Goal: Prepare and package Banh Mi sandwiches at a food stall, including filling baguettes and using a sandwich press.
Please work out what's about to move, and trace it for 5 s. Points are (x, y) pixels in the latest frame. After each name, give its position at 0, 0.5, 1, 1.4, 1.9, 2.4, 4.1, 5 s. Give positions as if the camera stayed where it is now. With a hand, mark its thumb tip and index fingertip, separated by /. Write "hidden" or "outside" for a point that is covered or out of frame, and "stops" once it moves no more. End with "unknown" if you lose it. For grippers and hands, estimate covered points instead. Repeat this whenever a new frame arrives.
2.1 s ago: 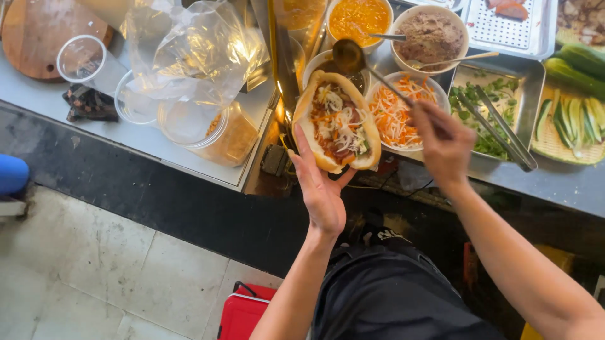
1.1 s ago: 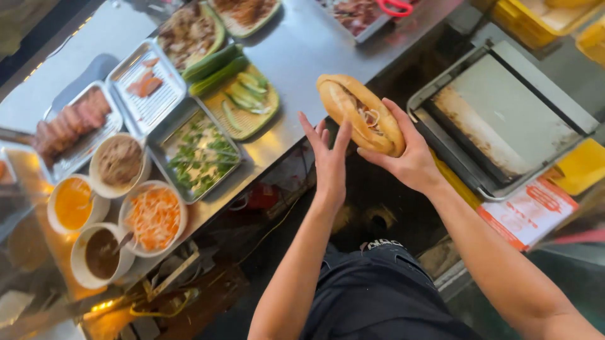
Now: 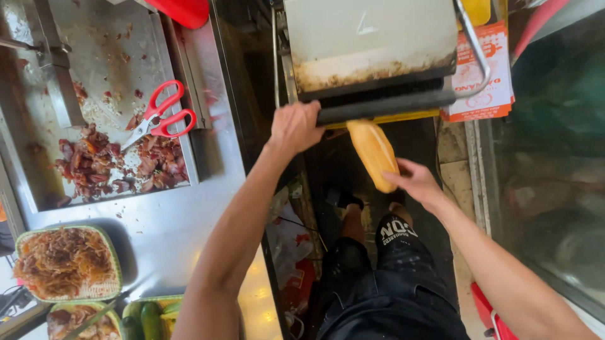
filled banh mi sandwich: (373, 155) (341, 81) hidden hidden hidden hidden hidden hidden
sandwich press lid: (371, 42) (388, 13) (364, 91) hidden hidden hidden (297, 192) (297, 192)
left hand: (323, 128)/(312, 116) (323, 56)/(316, 61) (333, 200)/(321, 178) outside unknown
right hand: (381, 175)/(389, 162) (347, 79)/(353, 85) (320, 232)/(320, 236) outside unknown

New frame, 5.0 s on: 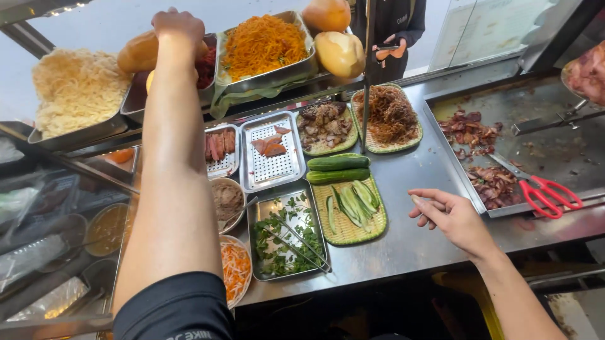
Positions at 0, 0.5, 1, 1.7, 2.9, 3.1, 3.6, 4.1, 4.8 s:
split baguette: (147, 51) (234, 105) (333, 223) (333, 226) (241, 277) (241, 277) (258, 256) (271, 237) (267, 251)
metal tongs: (298, 243) (298, 243) (298, 243) (298, 243) (288, 252) (287, 277) (264, 304) (231, 324) outside
bunch of cilantro: hidden hidden hidden hidden hidden (301, 259) (273, 244) (255, 235) (263, 272)
left hand: (195, 48)/(188, 35) (260, 154)/(253, 144) (342, 263)/(317, 241) (346, 251)/(305, 226) (261, 312)/(220, 293) (251, 321)/(217, 296) (273, 296)/(221, 274) (288, 275)/(233, 255) (287, 293)/(225, 274)
right hand: (420, 205)/(408, 196) (371, 199)/(351, 186) (342, 241)/(341, 182) (363, 244)/(350, 199) (321, 253)/(329, 239) (335, 253)/(333, 233) (337, 265)/(340, 246) (322, 282)/(324, 261) (312, 291)/(315, 262)

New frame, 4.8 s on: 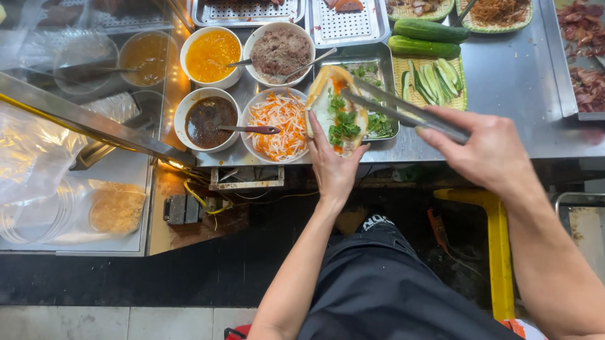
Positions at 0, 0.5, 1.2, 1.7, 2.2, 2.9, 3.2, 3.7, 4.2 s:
split baguette: (337, 110) (309, 125) (367, 96) (326, 48) (356, 43) (327, 23) (316, 14) outside (311, 2)
metal tongs: (402, 110) (388, 121) (419, 90) outside (452, 56) outside outside outside outside
bunch of cilantro: (343, 123) (314, 136) (373, 108) (330, 65) (360, 57) (330, 49) (319, 41) (328, 25) (316, 30)
cucumber slice: hidden hidden hidden (420, 70) (419, 62) (332, 26) (319, 18) (333, 9) (319, 14)
left hand: (367, 148)/(308, 113) (339, 156)/(289, 126) (396, 136)/(340, 101) (357, 80)/(300, 50) (381, 85)/(331, 46) (364, 51)/(304, 22) (350, 37)/(298, 15) (361, 28)/outside (344, 28)/(286, 4)
right hand: (427, 134)/(431, 108) (410, 133)/(406, 119) (427, 122)/(438, 100) (469, 23)/(477, 14) (466, 80)/(471, 75) (404, 7)/outside outside outside outside

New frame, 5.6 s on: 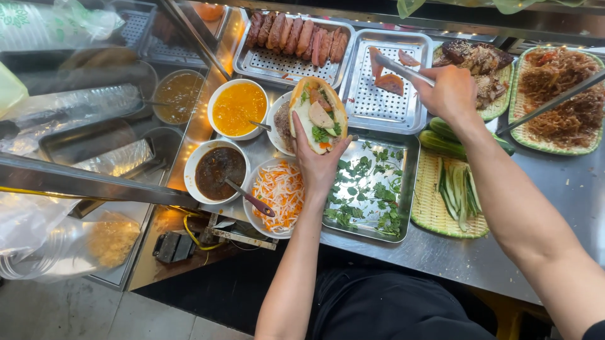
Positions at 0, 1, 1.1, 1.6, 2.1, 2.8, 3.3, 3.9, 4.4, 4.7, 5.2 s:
split baguette: (319, 115) (327, 120) (328, 122) (333, 125) (321, 115) (268, 129) (338, 132) (405, 128) (433, 127) (424, 130) (428, 123)
metal tongs: (405, 70) (420, 88) (424, 94) (417, 88) (383, 123) (322, 69) (407, 155) (497, 95) (500, 97) (474, 99) (473, 93)
bunch of cilantro: (320, 135) (328, 141) (329, 143) (333, 146) (322, 134) hidden hidden hidden hidden hidden hidden
pork roll slice: (376, 62) (392, 86) (392, 89) (390, 90) (328, 122) (274, 143) (339, 149) (401, 145) (430, 144) (419, 147) (425, 138)
grilled sausage strip: hidden hidden hidden hidden (334, 49) (299, 56) (342, 125) (423, 117) (459, 116) (449, 119) (453, 111)
left hand: (352, 140)/(295, 111) (360, 145)/(305, 113) (360, 147)/(306, 113) (364, 151)/(311, 116) (352, 145)/(295, 109) (302, 149)/(246, 125) (363, 171)/(314, 123) (426, 164)/(381, 120) (460, 164)/(403, 119) (453, 165)/(394, 123) (457, 154)/(398, 116)
right hand: (416, 84)/(417, 74) (434, 105)/(437, 94) (440, 111)/(442, 97) (433, 104)/(433, 87) (408, 138)/(405, 120) (331, 81)/(335, 70) (421, 183)/(428, 157) (501, 115)/(504, 101) (508, 125)/(516, 105) (490, 118)/(488, 103) (490, 115)/(491, 98)

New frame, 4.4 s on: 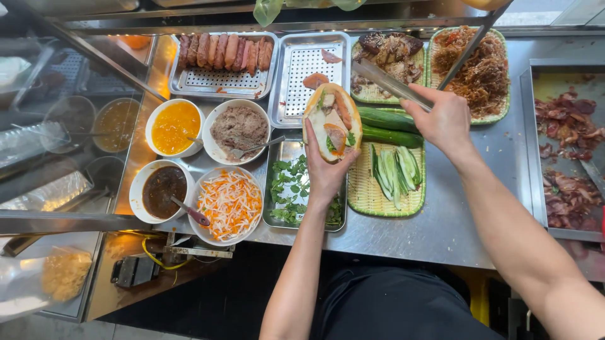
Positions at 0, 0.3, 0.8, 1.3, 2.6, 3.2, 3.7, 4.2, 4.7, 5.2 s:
split baguette: (332, 122) (324, 126) (327, 119) (319, 125) (530, 165) (563, 163) (555, 159) (557, 154) (583, 137) (563, 132)
metal tongs: (392, 84) (382, 89) (378, 83) (394, 114) outside outside (599, 103) (604, 103) outside outside
pork roll slice: (336, 138) (327, 142) (330, 133) (321, 140) (519, 187) hidden hidden hidden hidden hidden
grilled sausage strip: (343, 110) (335, 113) (337, 106) (326, 116) (577, 167) outside outside outside hidden hidden
left hand: (361, 152)/(306, 119) (354, 154)/(299, 124) (355, 144)/(302, 117) (342, 155)/(296, 120) (539, 211)/(499, 148) (586, 210)/(528, 146) (582, 202)/(515, 143) (585, 194)/(519, 137) (595, 184)/(549, 126) (587, 177)/(522, 120)
right hand: (404, 108)/(408, 89) (399, 104)/(396, 90) (397, 101)/(396, 85) (406, 135)/(408, 117) outside outside outside outside outside outside

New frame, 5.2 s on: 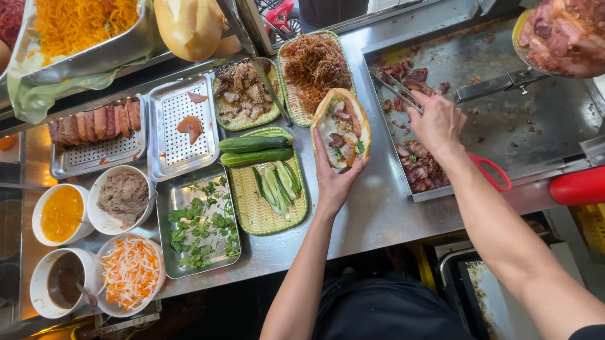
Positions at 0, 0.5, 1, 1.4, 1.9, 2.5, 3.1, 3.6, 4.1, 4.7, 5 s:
split baguette: (340, 129) (347, 132) (345, 134) (343, 134) (344, 134) (341, 129) (170, 217) outside outside outside outside
metal tongs: (397, 91) (393, 121) (399, 99) (380, 85) (389, 79) (395, 121) (258, 192) outside outside outside outside
left hand: (368, 160)/(313, 128) (373, 162)/(321, 127) (371, 163)/(318, 131) (370, 162)/(318, 130) (372, 160)/(319, 129) (365, 161)/(315, 128) (198, 247)/(146, 216) outside outside outside (3, 257)/outside
right hand: (409, 112)/(410, 96) (411, 142)/(412, 122) (408, 115)/(409, 100) (399, 101)/(394, 89) (401, 97)/(403, 82) (409, 141)/(411, 119) (289, 211)/(278, 182) outside outside outside outside

